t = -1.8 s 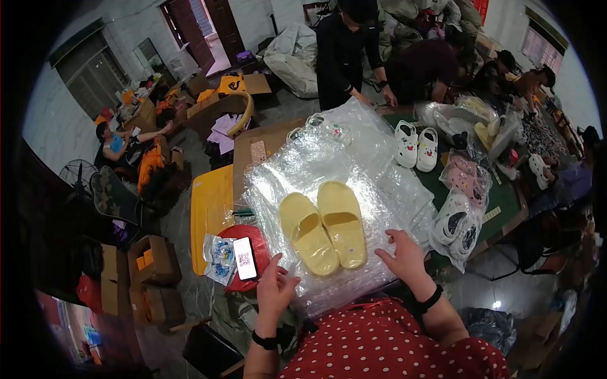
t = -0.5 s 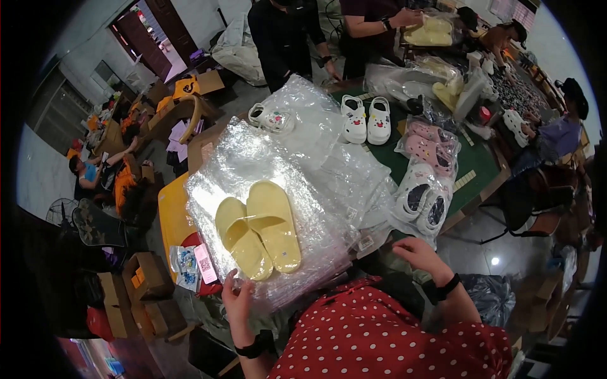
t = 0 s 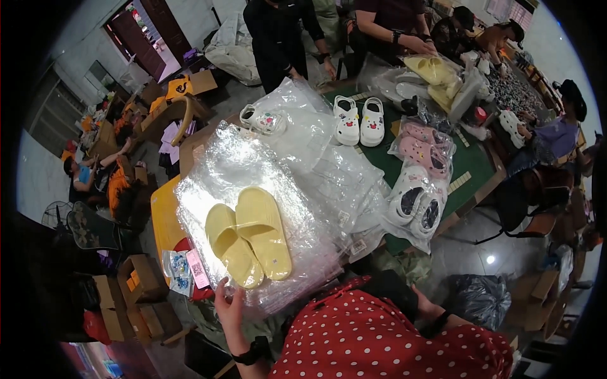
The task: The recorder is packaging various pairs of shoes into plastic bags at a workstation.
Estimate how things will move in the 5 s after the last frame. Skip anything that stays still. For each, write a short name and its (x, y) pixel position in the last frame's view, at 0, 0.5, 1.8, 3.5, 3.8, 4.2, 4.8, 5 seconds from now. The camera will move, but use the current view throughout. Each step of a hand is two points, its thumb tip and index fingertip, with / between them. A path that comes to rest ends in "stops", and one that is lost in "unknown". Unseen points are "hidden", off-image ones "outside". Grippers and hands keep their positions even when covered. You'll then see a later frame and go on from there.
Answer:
bagged pair of yellow slides: (249, 237) (249, 237) (254, 238) (240, 317) (230, 303) (228, 304) (217, 313) (217, 313)
left hand: (239, 290)/(227, 279) (241, 290)/(229, 279) (256, 282)/(255, 264) (246, 323)/(242, 321) (232, 307)/(227, 307) (229, 306)/(216, 319) (237, 287)/(225, 278) (269, 284)/(254, 263)
right hand: (413, 282)/(393, 292) (413, 281)/(392, 289) (293, 246)/(295, 221) (281, 279)/(281, 272) (296, 279)/(297, 272) (311, 272)/(313, 266) (408, 220)/(414, 218) (421, 211)/(428, 215)

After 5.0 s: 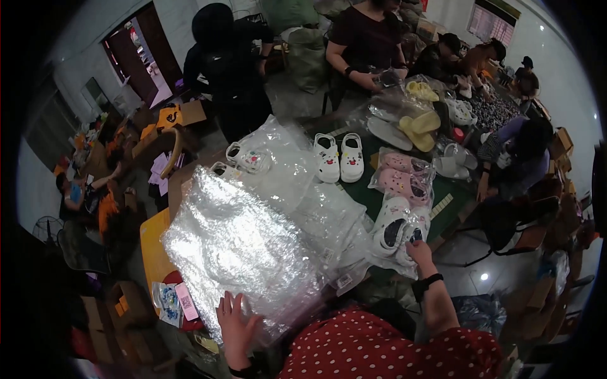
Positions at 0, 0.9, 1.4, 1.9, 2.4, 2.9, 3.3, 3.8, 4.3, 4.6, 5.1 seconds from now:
stack of shiny clear plastic bags: (245, 254) (239, 256) (233, 260) (237, 263) stops
frosted bag with slipper print: (330, 227) (330, 227) (330, 227) (350, 210) (269, 285) (217, 297) (228, 249) stops
left hand: (255, 318)/(240, 298) (244, 326)/(239, 307) (245, 326)/(239, 307) (248, 320)/(242, 302) (255, 324)/(236, 305) (200, 323)/(196, 297) (202, 282)/(178, 276) (271, 301)/(245, 281) (273, 311)/(245, 293) (272, 309)/(245, 288) (275, 310)/(246, 294)
right hand: (404, 243)/(412, 246) (395, 238)/(408, 239) (347, 221)/(352, 204) (380, 188)/(380, 174) (329, 192)/(299, 167) (270, 252)/(260, 227) (295, 249)/(301, 230) (314, 224)/(317, 215) (338, 165)/(342, 149) (335, 158)/(338, 143) (344, 156)/(354, 153)

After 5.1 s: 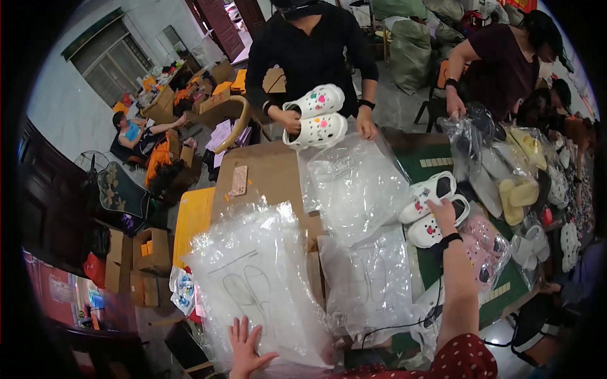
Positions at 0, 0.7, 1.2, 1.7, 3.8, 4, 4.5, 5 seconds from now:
frosted bag with slipper print: (254, 287) (254, 287) (254, 287) (254, 287) (250, 296) (247, 292) (246, 303) (226, 309)
pair of white clogs with red cartoon charms: (433, 210) (372, 294) (364, 291) (368, 283) outside outside outside outside
left hand: (280, 355)/(259, 328) (281, 348)/(265, 320) (279, 345)/(261, 318) (280, 354)/(260, 321) (251, 362)/(254, 353) (251, 363)/(253, 355) (253, 378)/(255, 374) outside/(254, 378)
right hand: (429, 203)/(440, 202) (358, 297)/(363, 294) (352, 297)/(369, 296) (368, 294)/(379, 296) outside outside outside outside/(309, 378)

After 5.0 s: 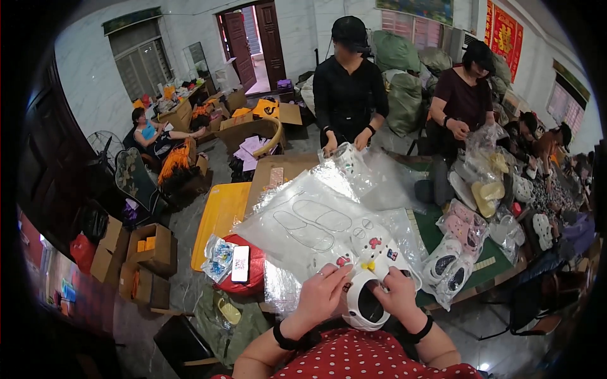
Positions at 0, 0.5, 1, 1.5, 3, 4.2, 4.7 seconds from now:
frosted bag with slipper print: (313, 226) (315, 223) (311, 222) (326, 227) (316, 241) (320, 248) (317, 247)
pair of white clogs with red cartoon charms: (372, 273) (350, 263) (336, 250) (337, 247) (312, 232) stops
left hand: (345, 280)/(350, 267) (366, 302)/(377, 289) (345, 292)/(352, 281) (336, 304)/(347, 294) (269, 296)/(269, 282) (380, 290)/(385, 276) (363, 285)/(366, 279)
right hand: (371, 286)/(380, 281) (361, 285)/(372, 280) (347, 267)/(356, 264) (342, 262)/(352, 249) (381, 289)/(380, 288) (383, 276)/(385, 282) (385, 272)/(390, 277)

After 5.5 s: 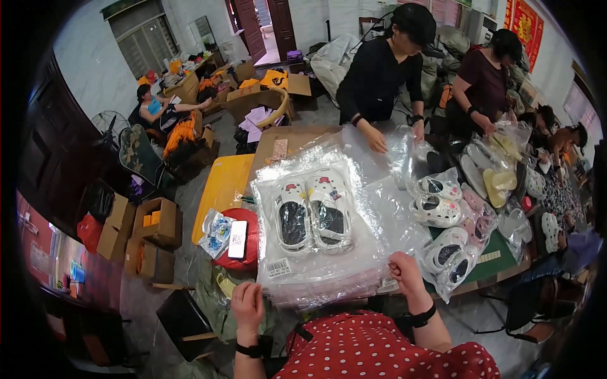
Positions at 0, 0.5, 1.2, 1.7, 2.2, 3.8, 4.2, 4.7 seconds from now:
frosted bag with slipper print: (318, 226) (313, 223) (310, 220) (313, 219) (315, 227) (406, 247) (398, 251) (404, 248)
pair of white clogs with red cartoon charms: (312, 213) (311, 214) (314, 211) (315, 212) (318, 219) (404, 245) (397, 249) (404, 245)
left hand: (259, 290)/(256, 286) (270, 259)/(277, 257) (284, 255)/(287, 256) (284, 262)/(279, 244) (284, 279)/(281, 257) (327, 286)/(320, 267) (326, 282)/(318, 270) (324, 283)/(315, 272)
right hand: (392, 258)/(393, 262) (364, 238)/(380, 221) (332, 232)/(353, 223) (338, 233)/(355, 224) (349, 246)/(359, 233) (423, 258)/(424, 241) (411, 255)/(414, 243) (436, 186)/(437, 186)

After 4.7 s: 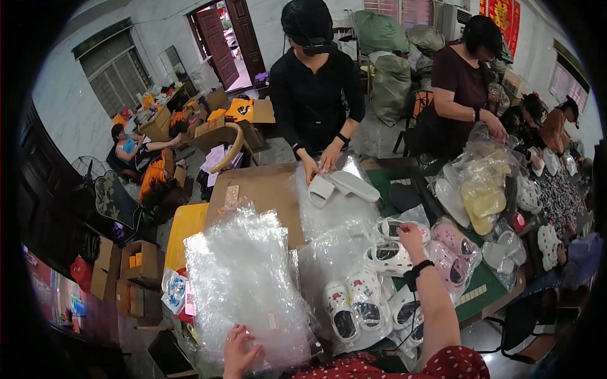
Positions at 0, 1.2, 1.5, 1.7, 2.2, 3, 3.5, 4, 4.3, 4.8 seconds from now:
pair of black slides: (406, 196) (396, 184) (324, 225) (236, 309) (233, 314) (238, 310) (310, 304) (373, 333) (314, 354) (296, 362)
left hand: (260, 350)/(250, 340) (253, 349)/(250, 341) (261, 359)/(258, 340) (263, 361)/(260, 340) (260, 355)/(257, 335) (266, 356)/(260, 332) (259, 352)/(255, 333) (251, 342)/(252, 334) (251, 335)/(253, 329) (251, 335)/(255, 328)
right hand: (395, 230)/(398, 228) (428, 184)/(429, 181) (423, 200)/(410, 189) (311, 250)/(296, 236) (265, 268)/(267, 271) (239, 306)/(257, 298) (324, 299)/(334, 293) (380, 348)/(395, 333) (337, 369)/(348, 356) (322, 374)/(321, 363)

